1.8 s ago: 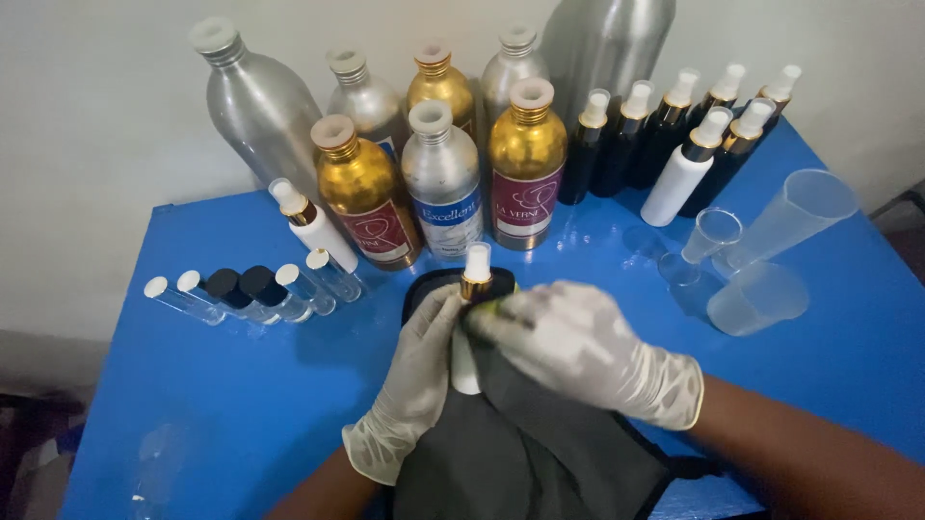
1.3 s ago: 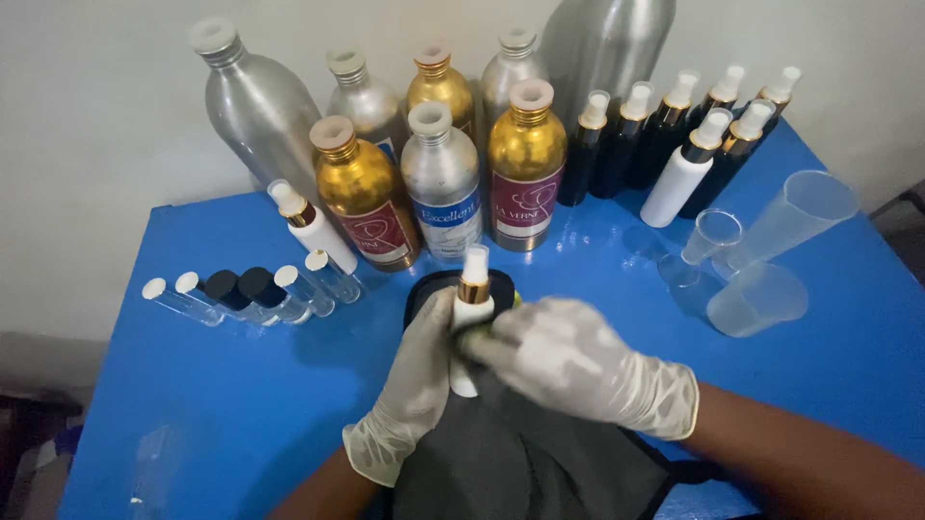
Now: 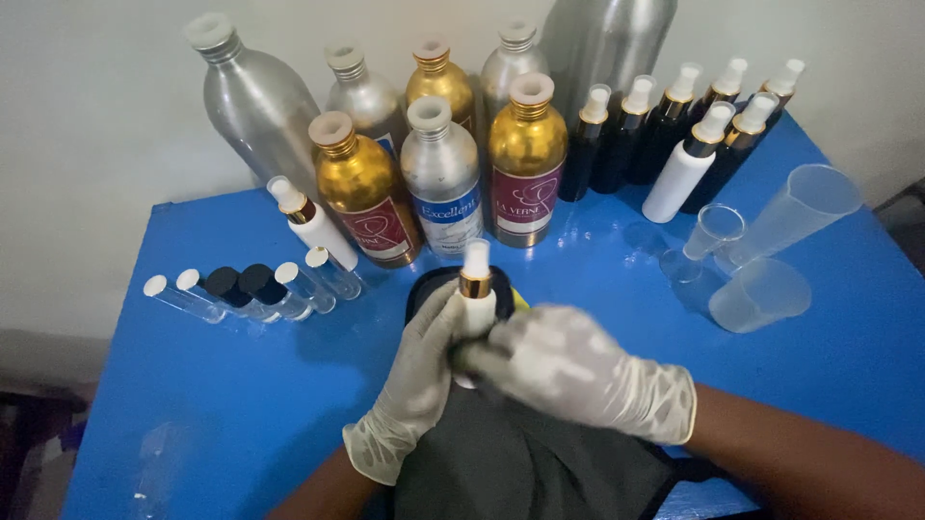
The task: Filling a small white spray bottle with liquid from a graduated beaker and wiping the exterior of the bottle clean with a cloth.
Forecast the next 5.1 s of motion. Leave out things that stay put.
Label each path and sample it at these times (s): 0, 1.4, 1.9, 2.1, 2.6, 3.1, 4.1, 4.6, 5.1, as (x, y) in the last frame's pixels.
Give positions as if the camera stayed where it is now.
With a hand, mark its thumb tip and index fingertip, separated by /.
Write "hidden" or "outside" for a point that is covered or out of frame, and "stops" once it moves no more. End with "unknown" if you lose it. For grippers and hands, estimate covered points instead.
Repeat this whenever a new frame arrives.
right hand: (492, 374)/(469, 358) (495, 386)/(462, 372) (502, 360)/(475, 337) (494, 383)/(467, 364) (493, 387)/(464, 371) (502, 353)/(476, 332) (491, 376)/(463, 359) (495, 395)/(462, 386) (501, 373)/(474, 355)

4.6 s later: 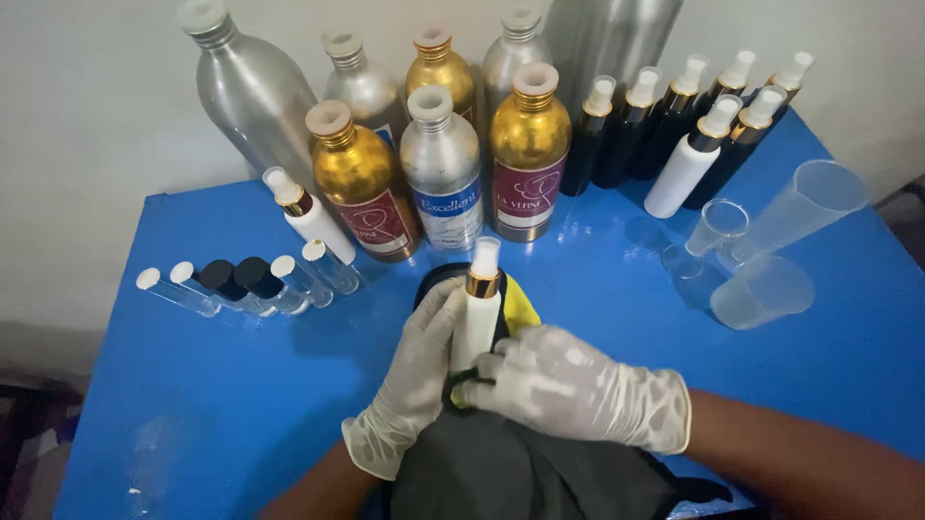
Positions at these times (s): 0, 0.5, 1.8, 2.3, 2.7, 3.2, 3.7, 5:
dark grey and yellow cloth: (517, 456) (518, 444) (520, 433) (518, 433) (521, 433) (519, 456) (521, 449) (523, 424)
right hand: (497, 393)/(464, 383) (504, 371)/(477, 353) (506, 351)/(481, 334) (503, 351)/(474, 327) (510, 351)/(481, 321) (502, 387)/(473, 373) (504, 376)/(477, 356) (510, 335)/(488, 307)

